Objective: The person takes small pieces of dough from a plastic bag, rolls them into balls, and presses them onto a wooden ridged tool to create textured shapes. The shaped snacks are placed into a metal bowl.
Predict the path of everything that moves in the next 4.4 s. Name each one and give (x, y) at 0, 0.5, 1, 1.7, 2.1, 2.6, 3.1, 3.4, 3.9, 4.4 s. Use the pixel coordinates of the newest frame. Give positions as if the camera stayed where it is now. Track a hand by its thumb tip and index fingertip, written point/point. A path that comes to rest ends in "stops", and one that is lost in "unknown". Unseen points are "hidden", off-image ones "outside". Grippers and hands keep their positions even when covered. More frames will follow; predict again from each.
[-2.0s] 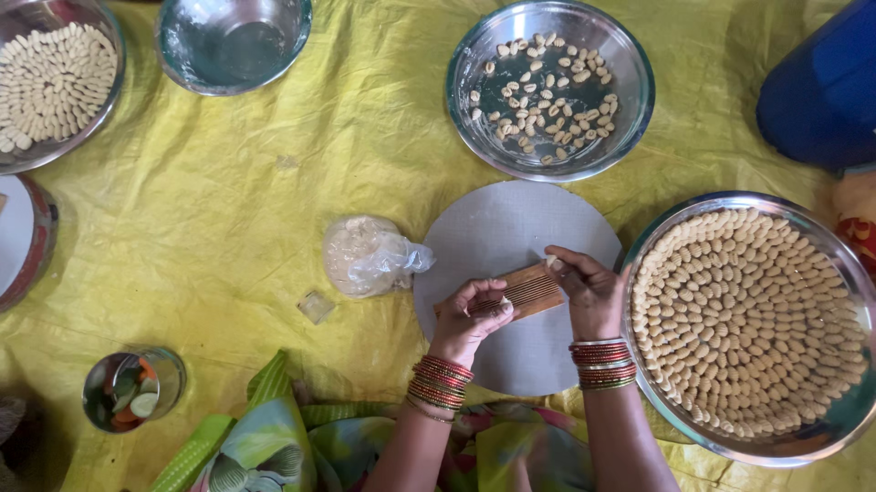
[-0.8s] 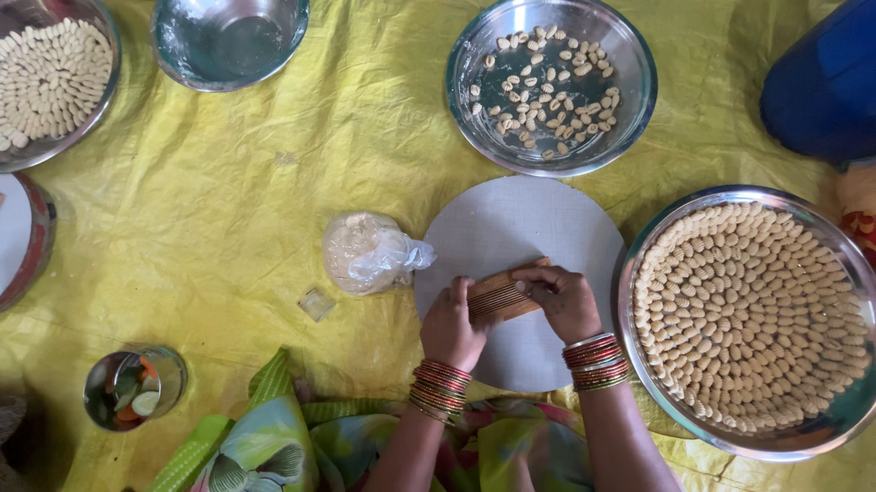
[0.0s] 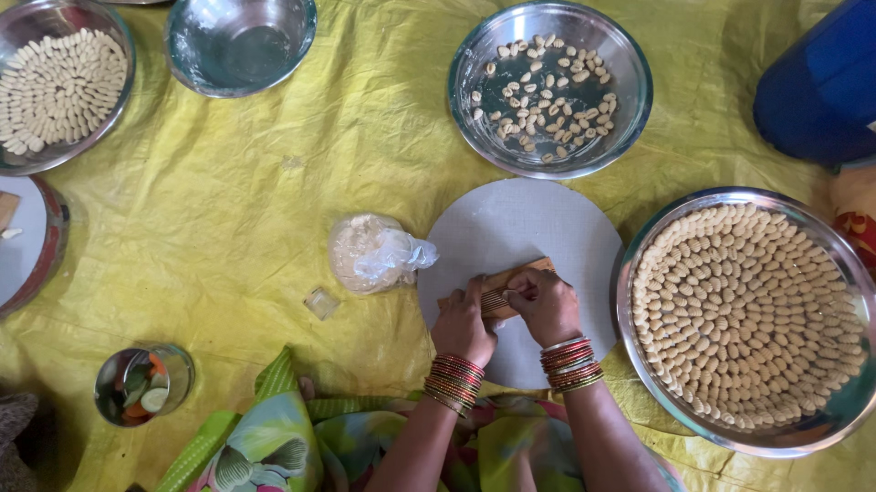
small dough piece: (505, 294) (520, 290) (530, 287) (538, 285) (539, 284) (540, 282) (536, 286) (536, 283) (527, 293) hidden
right hand: (507, 296)/(514, 284) (520, 290)/(528, 282) (532, 287)/(537, 277) (550, 283)/(554, 277) (550, 274)/(554, 263) (541, 285)/(546, 274) (535, 288)/(549, 279) (540, 283)/(548, 270) (525, 294)/(519, 282) (558, 261)/(576, 222)

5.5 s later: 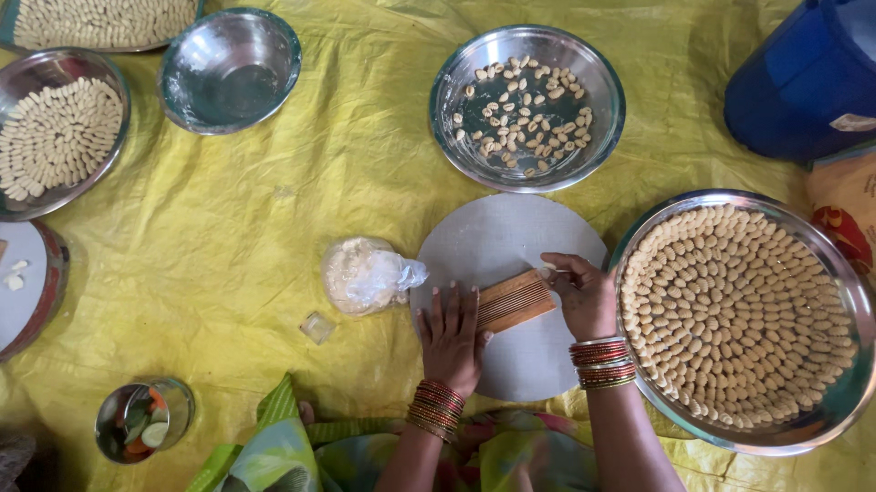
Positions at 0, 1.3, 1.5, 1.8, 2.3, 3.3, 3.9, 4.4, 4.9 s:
small dough piece: (547, 267) (518, 295) (517, 294) (516, 293) (509, 295) (495, 307) (505, 301) (515, 296) (521, 292)
left hand: (490, 329)/(472, 287) (482, 308)/(468, 291) (487, 307)/(467, 291) (504, 302)/(467, 287) (489, 310)/(483, 277) (505, 338)/(481, 272) stops
right hand: (543, 275)/(544, 258) (517, 299)/(517, 290) (517, 297)/(516, 289) (519, 296)/(517, 288) (510, 297)/(506, 289) (495, 307)/(500, 297) (507, 299)/(514, 290) (518, 294)/(526, 287) (530, 292)/(535, 281)

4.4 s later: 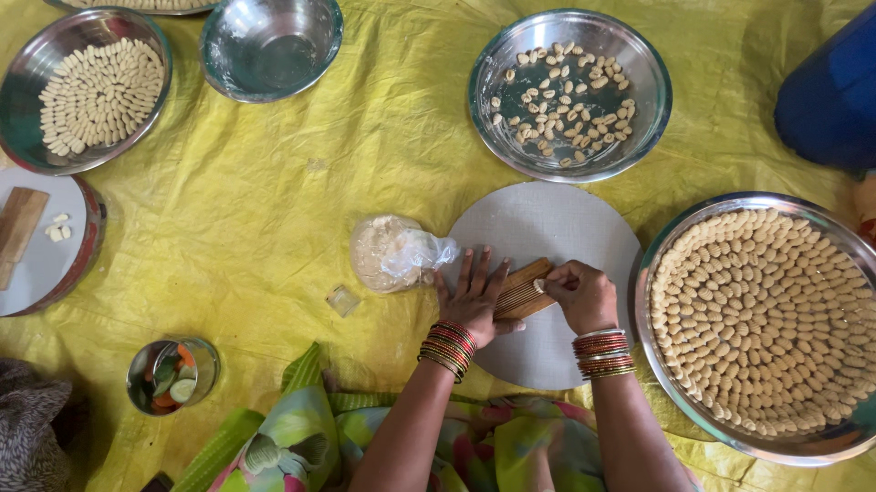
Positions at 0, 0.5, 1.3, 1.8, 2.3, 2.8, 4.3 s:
left hand: (525, 332)/(506, 259) (524, 330)/(506, 260) (523, 331)/(504, 261) (524, 330)/(505, 260) (525, 330)/(505, 260) (524, 330)/(505, 260) (515, 350)/(518, 272)
right hand: (542, 284)/(552, 278) (555, 284)/(561, 273) (529, 289)/(551, 264) (558, 278)/(557, 256) (545, 290)/(557, 278) (539, 295)/(533, 280) (541, 283)/(531, 264)

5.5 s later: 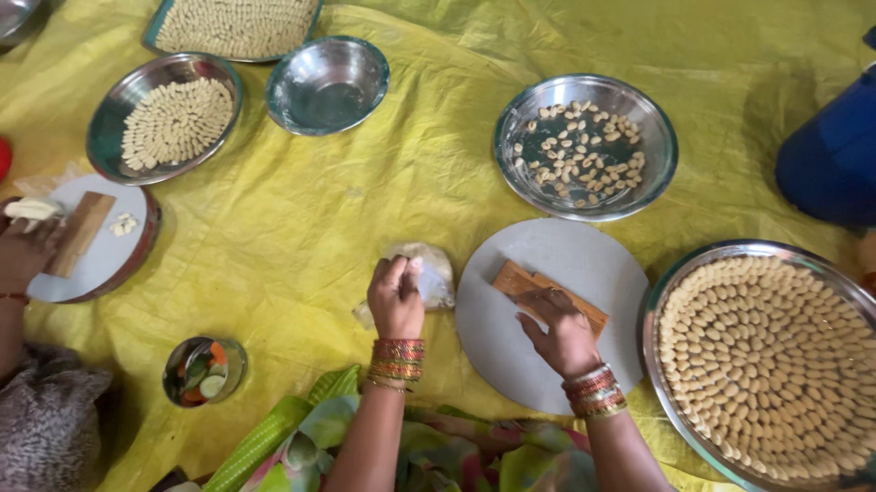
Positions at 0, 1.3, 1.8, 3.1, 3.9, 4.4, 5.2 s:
clear plastic bag of dough: (422, 277) (490, 304) (490, 300) (491, 321) (513, 301) (519, 308) (503, 321)
left hand: (412, 262)/(413, 258) (489, 290)/(482, 296) (525, 311)/(517, 311) (454, 308)/(449, 299) (513, 291)/(463, 255) (531, 316)/(472, 269) (504, 291)/(504, 292)
right hand: (520, 317)/(517, 297) (489, 344)/(490, 315) (494, 353)/(490, 338) (483, 340)/(493, 305) (516, 335)/(518, 303) (518, 341)/(514, 307) (526, 364)/(501, 343)

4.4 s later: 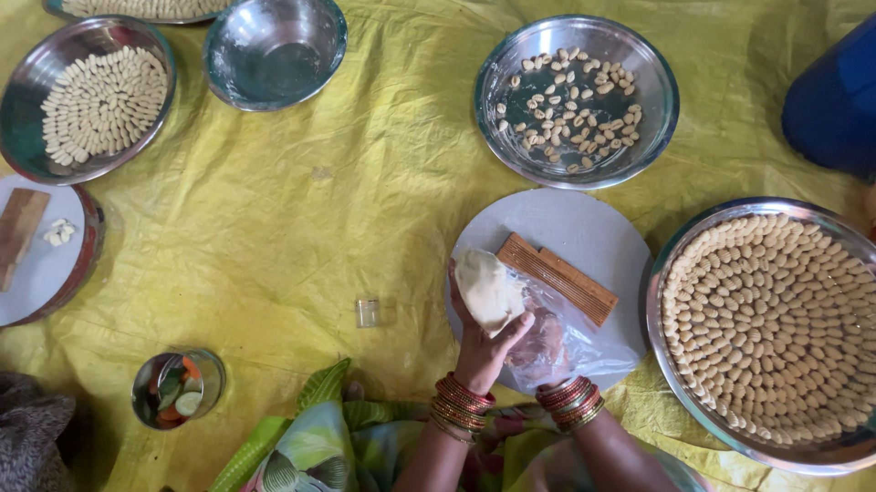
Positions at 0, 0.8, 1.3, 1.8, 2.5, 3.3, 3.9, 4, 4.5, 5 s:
ridged wooden comb: (557, 279) (557, 279) (557, 279) (557, 279) (557, 279) (553, 280) (509, 235) (508, 236) (507, 242) (513, 242)
clear plastic bag of dough: (509, 307) (493, 321) (468, 312) (428, 296) (415, 279) (406, 285) stops
large lump of white dough: hidden (509, 376) (526, 362) (575, 313) (606, 285) (586, 327) (548, 294) (550, 291) (540, 302) (552, 335)
left hand: (523, 322)/(454, 271) (491, 291)/(491, 288) (438, 282)/(456, 275) (380, 280)/(397, 268) (396, 254)/(360, 251) (515, 301)/(521, 260) (502, 267)/(481, 237) (501, 276)/(478, 235) (492, 271)/(476, 237) (499, 273)/(486, 247)
right hand: (510, 341)/(502, 301) (520, 363)/(492, 342) (536, 367)/(499, 334) (575, 328)/(565, 292) (613, 289)/(607, 266) (609, 291)/(598, 308) (567, 286)/(569, 269) (571, 291)/(568, 267) (539, 308)/(536, 283) (555, 297)/(557, 326)

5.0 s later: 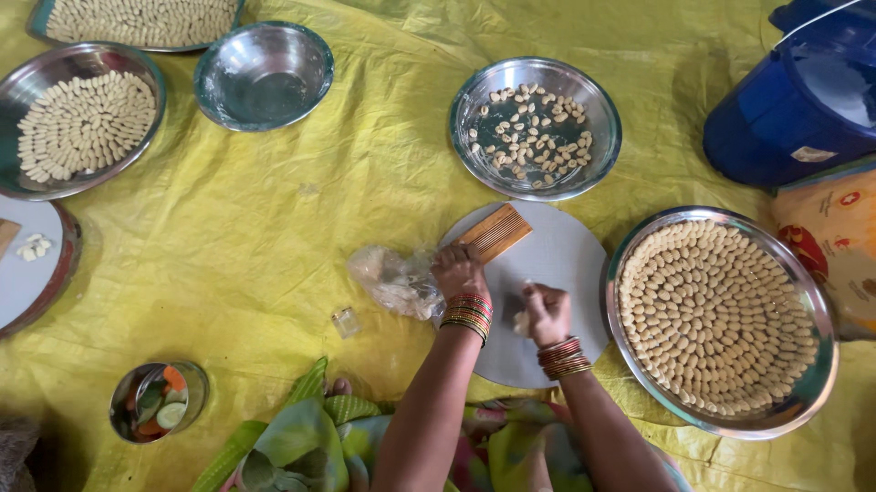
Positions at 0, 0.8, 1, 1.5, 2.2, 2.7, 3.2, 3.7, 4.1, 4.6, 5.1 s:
large lump of white dough: (526, 314) (543, 312) (546, 309) (535, 296) (547, 287) (539, 296) (557, 307) (541, 279) (538, 284) (524, 283) (565, 294)
left hand: (472, 270)/(460, 247) (482, 288)/(465, 248) (481, 281)/(465, 246) (481, 276)/(467, 246) (480, 289)/(465, 249) (478, 278)/(466, 247) (482, 296)/(462, 249) (474, 271)/(459, 243) (477, 278)/(461, 242) (479, 285)/(462, 239) (479, 273)/(463, 239)
right hand: (525, 283)/(527, 310) (552, 313)/(544, 306) (565, 284)/(562, 278) (530, 284)/(538, 307) (547, 292)/(539, 270) (511, 291)/(522, 288) (589, 264)/(577, 278) (545, 284)/(541, 262) (540, 300)/(544, 283) (521, 293)/(516, 267) (574, 286)/(569, 270)

